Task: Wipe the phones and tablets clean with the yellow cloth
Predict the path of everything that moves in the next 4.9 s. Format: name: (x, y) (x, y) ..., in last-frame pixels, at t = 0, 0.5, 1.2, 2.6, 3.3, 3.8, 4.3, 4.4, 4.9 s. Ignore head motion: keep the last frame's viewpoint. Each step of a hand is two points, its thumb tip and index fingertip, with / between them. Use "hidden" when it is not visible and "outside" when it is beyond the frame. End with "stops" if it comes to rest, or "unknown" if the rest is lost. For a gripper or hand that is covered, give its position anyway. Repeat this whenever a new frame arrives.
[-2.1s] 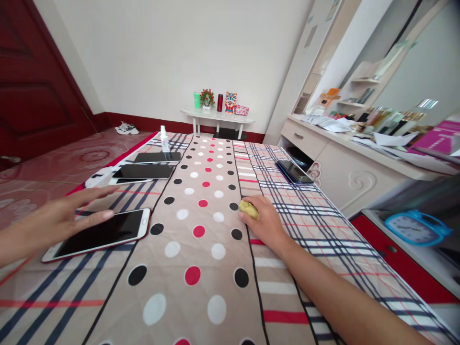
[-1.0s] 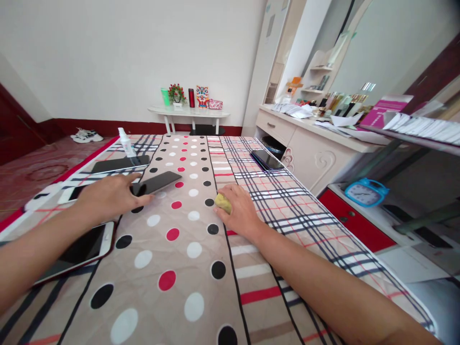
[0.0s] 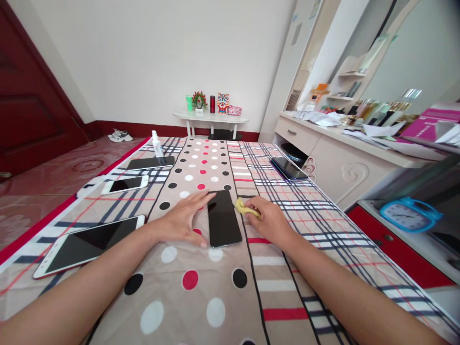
yellow cloth: (245, 208) (219, 229) (208, 210) (210, 210) (216, 203) (218, 201) (220, 200) (226, 189) (234, 186)
left hand: (206, 245)/(215, 192) (211, 252)/(219, 189) (212, 252)/(215, 186) (214, 248)/(214, 185) (215, 246)/(214, 184) (215, 247)/(214, 184) (215, 245)/(215, 186) (216, 245)/(215, 185) (221, 246)/(222, 192)
right hand: (249, 212)/(245, 206) (232, 233)/(221, 233) (218, 214)/(207, 219) (222, 215)/(214, 219) (226, 200)/(215, 201) (243, 224)/(236, 221) (231, 203)/(224, 202) (235, 193)/(227, 192) (242, 189)/(231, 187)

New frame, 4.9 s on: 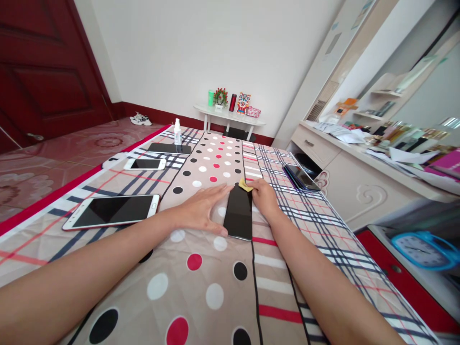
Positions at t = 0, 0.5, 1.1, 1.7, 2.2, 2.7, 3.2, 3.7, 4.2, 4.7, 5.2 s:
yellow cloth: (245, 185) (248, 184) (250, 182) (230, 204) (226, 206) (253, 182) (248, 188) (252, 194) (252, 203) (249, 195) (242, 213)
gray phone with black front: (239, 211) (241, 209) (237, 202) (238, 192) (235, 190) (228, 200) (229, 214) (223, 216) (229, 207) (225, 209) (230, 200)
left hand: (227, 239)/(235, 188) (245, 239)/(243, 210) (241, 226)/(245, 200) (221, 204)/(234, 192) (242, 184)/(236, 180) (228, 193)/(230, 193) (231, 200)/(235, 197) (232, 212)/(236, 194) (236, 218)/(232, 198) (205, 241)/(236, 197) (230, 226)/(222, 202)
right hand: (253, 189)/(242, 185) (257, 188)/(248, 183) (256, 189)/(247, 182) (244, 214)/(231, 209) (239, 215)/(227, 214) (260, 188)/(252, 181) (257, 193)/(245, 187) (245, 196)/(247, 202) (248, 192)/(248, 202) (249, 192)/(244, 191) (243, 203)/(244, 205)

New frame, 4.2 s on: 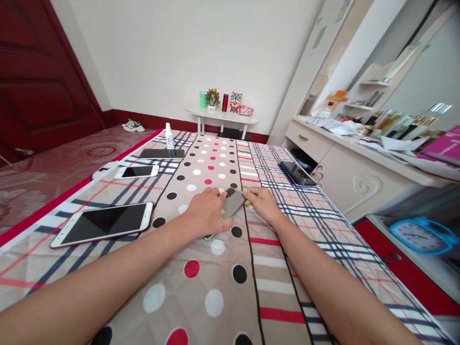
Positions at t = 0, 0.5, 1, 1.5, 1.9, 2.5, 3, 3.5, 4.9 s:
yellow cloth: (249, 203) (245, 196) (239, 214) (236, 207) (248, 201) (249, 203) (251, 192) (226, 195) (244, 193)
gray phone with black front: (226, 209) (221, 212) (226, 202) (223, 191) (226, 189) (225, 201) (225, 200) (213, 206) (227, 205)
left hand: (233, 220)/(228, 200) (203, 246)/(231, 199) (227, 229)/(218, 204) (227, 209)/(216, 199) (231, 211)/(236, 195) (223, 214)/(226, 185) (228, 211)/(226, 183) (203, 223)/(225, 185) (214, 224)/(223, 176)
right hand: (244, 193)/(245, 202) (245, 193)/(240, 192) (240, 204)/(240, 205) (231, 206)/(236, 200) (241, 198)/(239, 190) (248, 194)/(245, 196) (247, 190)/(241, 189) (237, 204)/(227, 205) (249, 202)/(245, 201)

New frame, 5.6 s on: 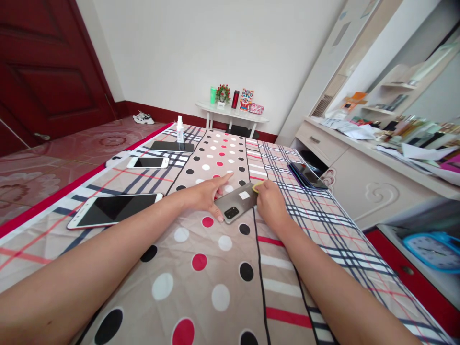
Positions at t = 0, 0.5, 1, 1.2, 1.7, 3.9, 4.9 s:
yellow cloth: (256, 188) (250, 179) (238, 204) (252, 199) (228, 212) (277, 213) (277, 213)
gray phone with black front: (236, 202) (237, 202) (236, 200) (237, 202) (240, 200) (229, 183) (295, 192)
left hand: (221, 220)/(233, 173) (222, 219)/(233, 172) (221, 219)/(233, 172) (221, 219)/(233, 172) (223, 220)/(233, 173) (221, 180)/(220, 183) (227, 175)/(229, 179)
right hand: (259, 194)/(251, 193) (257, 188)/(247, 188) (245, 207)/(237, 204) (253, 203)/(246, 201) (238, 218)/(234, 226) (254, 188)/(253, 183) (291, 202)/(304, 190)

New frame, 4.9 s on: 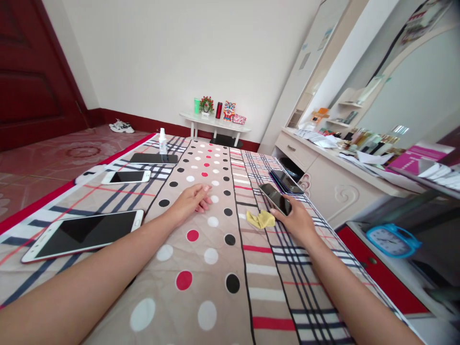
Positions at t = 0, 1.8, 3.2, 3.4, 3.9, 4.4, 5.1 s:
yellow cloth: (260, 219) (260, 219) (247, 227) (248, 226) (256, 219) (258, 211) (236, 193)
gray phone with black front: (275, 198) hidden (292, 198) stops
large white phone with red edge: (88, 233) (88, 233) (102, 229) (164, 204) (223, 206) stops
left hand: (211, 186)/(213, 189) (218, 202)/(218, 198) (87, 249)/(101, 207) (156, 216)/(153, 190) (222, 235)/(221, 199) (218, 226)/(215, 200) (221, 226)/(218, 196)

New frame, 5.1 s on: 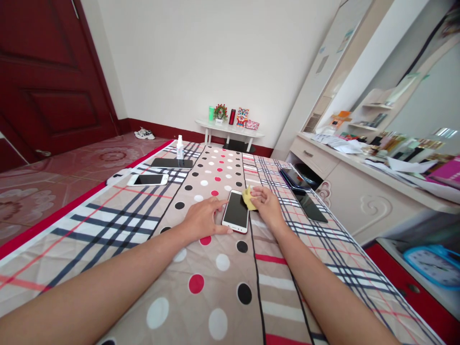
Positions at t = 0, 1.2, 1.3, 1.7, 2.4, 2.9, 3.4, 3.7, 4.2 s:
yellow cloth: (249, 198) (234, 186) (232, 187) (225, 208) (247, 225) (242, 224) (256, 185) (244, 198) (226, 195)
left hand: (233, 232)/(230, 201) (232, 231)/(226, 189) (232, 232)/(226, 189) (230, 232)/(225, 188) (231, 233)/(226, 190) (232, 230)/(226, 189) (231, 230)/(226, 187) (231, 230)/(226, 188) (231, 230)/(222, 185)
right hand: (252, 196)/(253, 188) (240, 190)/(237, 194) (238, 190)/(234, 194) (228, 217)/(224, 223) (256, 223)/(249, 227) (247, 223)/(240, 224) (260, 187)/(256, 181) (246, 201)/(238, 201) (231, 203)/(221, 202)

